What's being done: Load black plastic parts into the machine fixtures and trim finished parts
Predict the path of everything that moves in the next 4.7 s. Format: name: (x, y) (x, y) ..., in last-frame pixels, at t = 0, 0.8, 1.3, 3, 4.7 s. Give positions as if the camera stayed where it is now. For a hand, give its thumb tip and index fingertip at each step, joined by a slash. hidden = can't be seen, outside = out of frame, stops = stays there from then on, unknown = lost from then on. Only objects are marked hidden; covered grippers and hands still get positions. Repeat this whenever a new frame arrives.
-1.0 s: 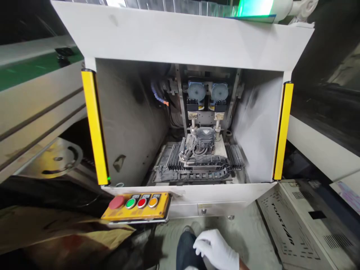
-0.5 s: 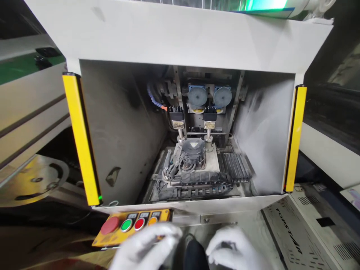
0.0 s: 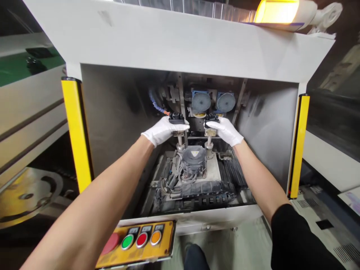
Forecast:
black plastic part: (189, 117) (177, 117) (176, 115) hidden hidden

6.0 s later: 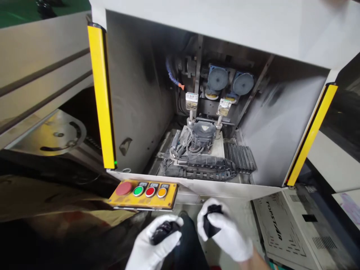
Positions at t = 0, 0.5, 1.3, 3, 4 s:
black plastic part: hidden hidden (194, 83) (192, 93) (183, 97)
black plastic part: (213, 221) (228, 94) (226, 96) (223, 99) (223, 100)
right hand: (208, 214)/(203, 217) (222, 78)/(226, 87) (217, 87)/(222, 92) (222, 84)/(218, 94) (237, 105)/(235, 95)

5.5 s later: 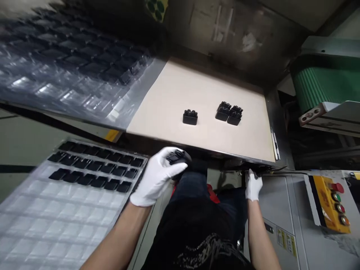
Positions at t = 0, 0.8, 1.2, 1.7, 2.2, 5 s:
black plastic part: (179, 157) (213, 181) (209, 179) (209, 180) (201, 175) outside
black air gun with thin nozzle: hidden hidden (252, 223) (244, 219) (239, 218) hidden
left hand: (189, 164)/(182, 153) (217, 183)/(213, 182) (214, 182)/(208, 180) (215, 184)/(208, 178) (203, 179)/(200, 170) outside

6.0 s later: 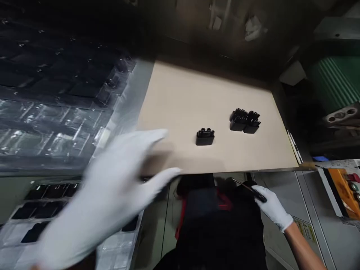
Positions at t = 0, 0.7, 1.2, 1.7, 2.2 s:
black plastic part: (205, 137) (230, 196) (222, 194) (213, 191) (220, 204)
black air gun with thin nozzle: (257, 194) (278, 224) (274, 226) (260, 220) (272, 225)
left hand: (191, 162)/(187, 129) (240, 199)/(228, 196) (231, 198)/(217, 190) (214, 196)/(211, 187) (227, 212)/(217, 199)
right hand: (257, 196)/(250, 188) (272, 223)/(276, 227) (266, 222)/(277, 233) (255, 218)/(266, 229) (262, 226)/(276, 237)

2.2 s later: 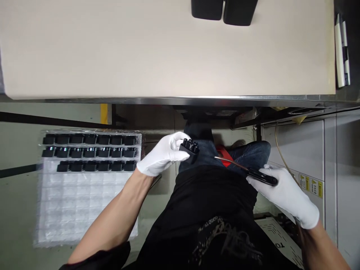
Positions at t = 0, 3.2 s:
black air gun with thin nozzle: (262, 177) (349, 139)
left hand: (193, 158)/(189, 145) (160, 154)/(162, 141)
right hand: (248, 177)/(265, 190) (324, 126)/(321, 125)

